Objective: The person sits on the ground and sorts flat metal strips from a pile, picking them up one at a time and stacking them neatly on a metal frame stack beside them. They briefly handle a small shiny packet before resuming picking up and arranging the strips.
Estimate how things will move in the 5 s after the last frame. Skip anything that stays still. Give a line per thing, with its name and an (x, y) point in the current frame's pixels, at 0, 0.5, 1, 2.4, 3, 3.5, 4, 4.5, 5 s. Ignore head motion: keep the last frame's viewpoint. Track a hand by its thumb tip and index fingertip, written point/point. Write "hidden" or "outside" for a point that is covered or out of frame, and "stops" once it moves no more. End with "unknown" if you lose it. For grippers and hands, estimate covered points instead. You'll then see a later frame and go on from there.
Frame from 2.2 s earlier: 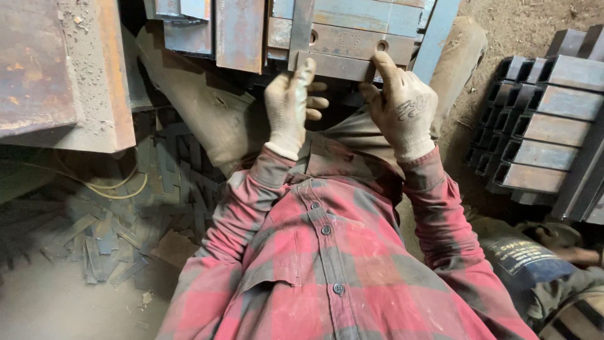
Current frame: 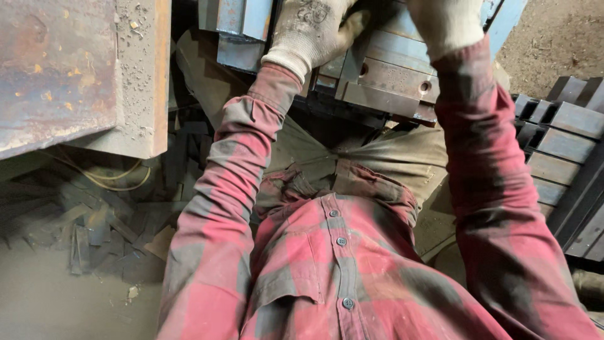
L-shaped steel try square: (355, 59) (360, 42) (362, 29) stops
small shiny metal plate: hidden hidden hidden hidden (329, 214) (412, 197) (368, 189) (380, 199) (393, 182)
small white chalk piece: hidden hidden hidden hidden (376, 146) (411, 135) (435, 140) (461, 146) (391, 152)

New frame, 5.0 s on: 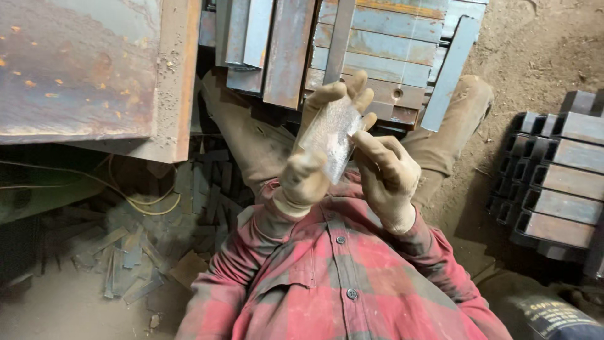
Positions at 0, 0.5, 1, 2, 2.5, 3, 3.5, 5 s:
small shiny metal plate: (332, 137) (460, 148) (462, 187) (457, 205) (450, 203) (455, 205) (455, 202) (459, 199)
small white chalk piece: (352, 133) hidden hidden hidden (455, 215) (472, 218) (461, 210) hidden
left hand: (317, 156)/(336, 93) (451, 125)/(478, 123) (472, 166)/(483, 163) (480, 183)/(488, 184) (473, 181)/(478, 181) (472, 182)/(479, 183) (468, 178)/(479, 183) (470, 175)/(481, 182)
right hand: (359, 152)/(360, 134) (469, 175)/(485, 153) (465, 214)/(473, 202) (459, 219)/(456, 217) (458, 220)/(458, 218) (462, 220)/(457, 219) (459, 218)/(457, 214) (461, 213)/(457, 212)

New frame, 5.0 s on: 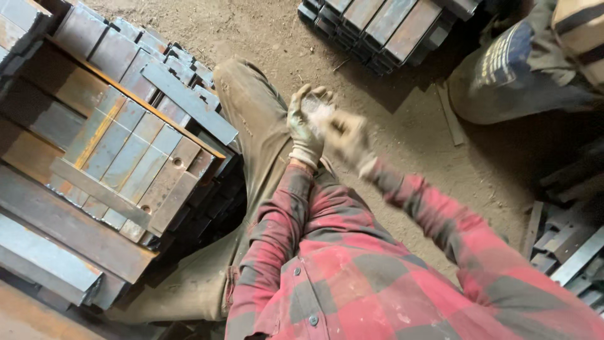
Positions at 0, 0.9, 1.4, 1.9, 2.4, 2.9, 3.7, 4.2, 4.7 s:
small white chalk piece: hidden (328, 110) (314, 128) hidden hidden hidden (313, 129) (312, 129) (356, 122)
left hand: (296, 96)/(309, 87) (295, 95)/(312, 84) (295, 96)/(311, 86) (296, 95)/(309, 85) (297, 95)/(311, 85) (295, 95)/(310, 86) (294, 95)/(308, 87) (293, 95)/(307, 87) (297, 96)/(306, 71)
right hand: (326, 121)/(325, 124) (336, 113)/(334, 109) (326, 126)/(326, 125) (330, 118)/(330, 119) (328, 121)/(333, 128) (325, 120)/(330, 125) (325, 123)/(329, 127) (324, 121)/(328, 125) (356, 121)/(359, 126)

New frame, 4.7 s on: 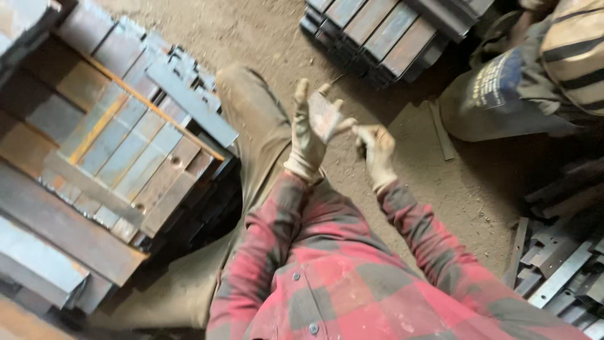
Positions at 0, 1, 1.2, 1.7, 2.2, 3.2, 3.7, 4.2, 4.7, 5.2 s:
small shiny metal plate: (324, 116) (435, 163) (227, 202) (173, 297) (175, 270) outside (61, 300) (172, 220) (191, 200) (200, 208)
small white chalk piece: (355, 129) hidden hidden (142, 175) (128, 176) (141, 251) (174, 198) (237, 166) (238, 161) (250, 188)
left hand: (301, 99)/(309, 77) (419, 143)/(432, 98) (199, 187)/(216, 168) (142, 324)/(140, 289) (145, 289)/(148, 265) outside (43, 326)/(37, 267) (118, 220)/(139, 152) (133, 208)/(165, 148) (140, 224)/(172, 160)
right hand: (355, 129)/(358, 134) (358, 170)/(351, 168) (343, 161)/(336, 158) (166, 180)/(153, 180) (144, 186)/(132, 178) (150, 246)/(146, 241) (193, 201)/(183, 200) (256, 188)/(255, 187) (256, 189)/(246, 189) (270, 189)/(261, 176)

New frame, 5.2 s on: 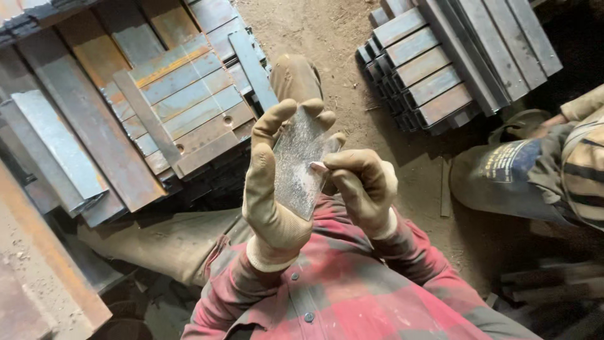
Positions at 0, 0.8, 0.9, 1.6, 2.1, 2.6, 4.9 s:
small shiny metal plate: (300, 162) (309, 169) (311, 170) (349, 171) (257, 229) (204, 262) hidden
small white chalk piece: (318, 167) (334, 159) (320, 190) (340, 153) (353, 131) (192, 222) (219, 126)
left hand: (257, 155)/(288, 116) (271, 157)/(296, 123) (270, 159)/(295, 124) (318, 150)/(346, 114) (258, 193)/(270, 174) (190, 262)/(155, 255) unknown
right hand: (335, 175)/(333, 160) (342, 194)/(339, 186) (331, 199)/(331, 192) (370, 186)/(375, 181) (350, 147)/(354, 135) (198, 220)/(192, 222) (214, 123)/(211, 123)

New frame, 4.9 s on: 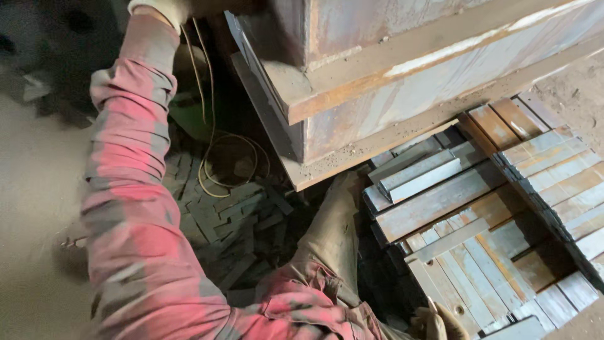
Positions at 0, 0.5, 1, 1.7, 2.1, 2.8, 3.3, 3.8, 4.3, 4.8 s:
L-shaped steel try square: (446, 242) (446, 242) (446, 242) (449, 249) (442, 229) (426, 218) stops
small white chalk piece: (431, 304) outside outside outside outside hidden hidden hidden hidden hidden
right hand: (435, 302)/(432, 296) outside outside outside outside outside (468, 337)/(473, 331) outside (466, 339)/(471, 334) (468, 339)/(471, 334)

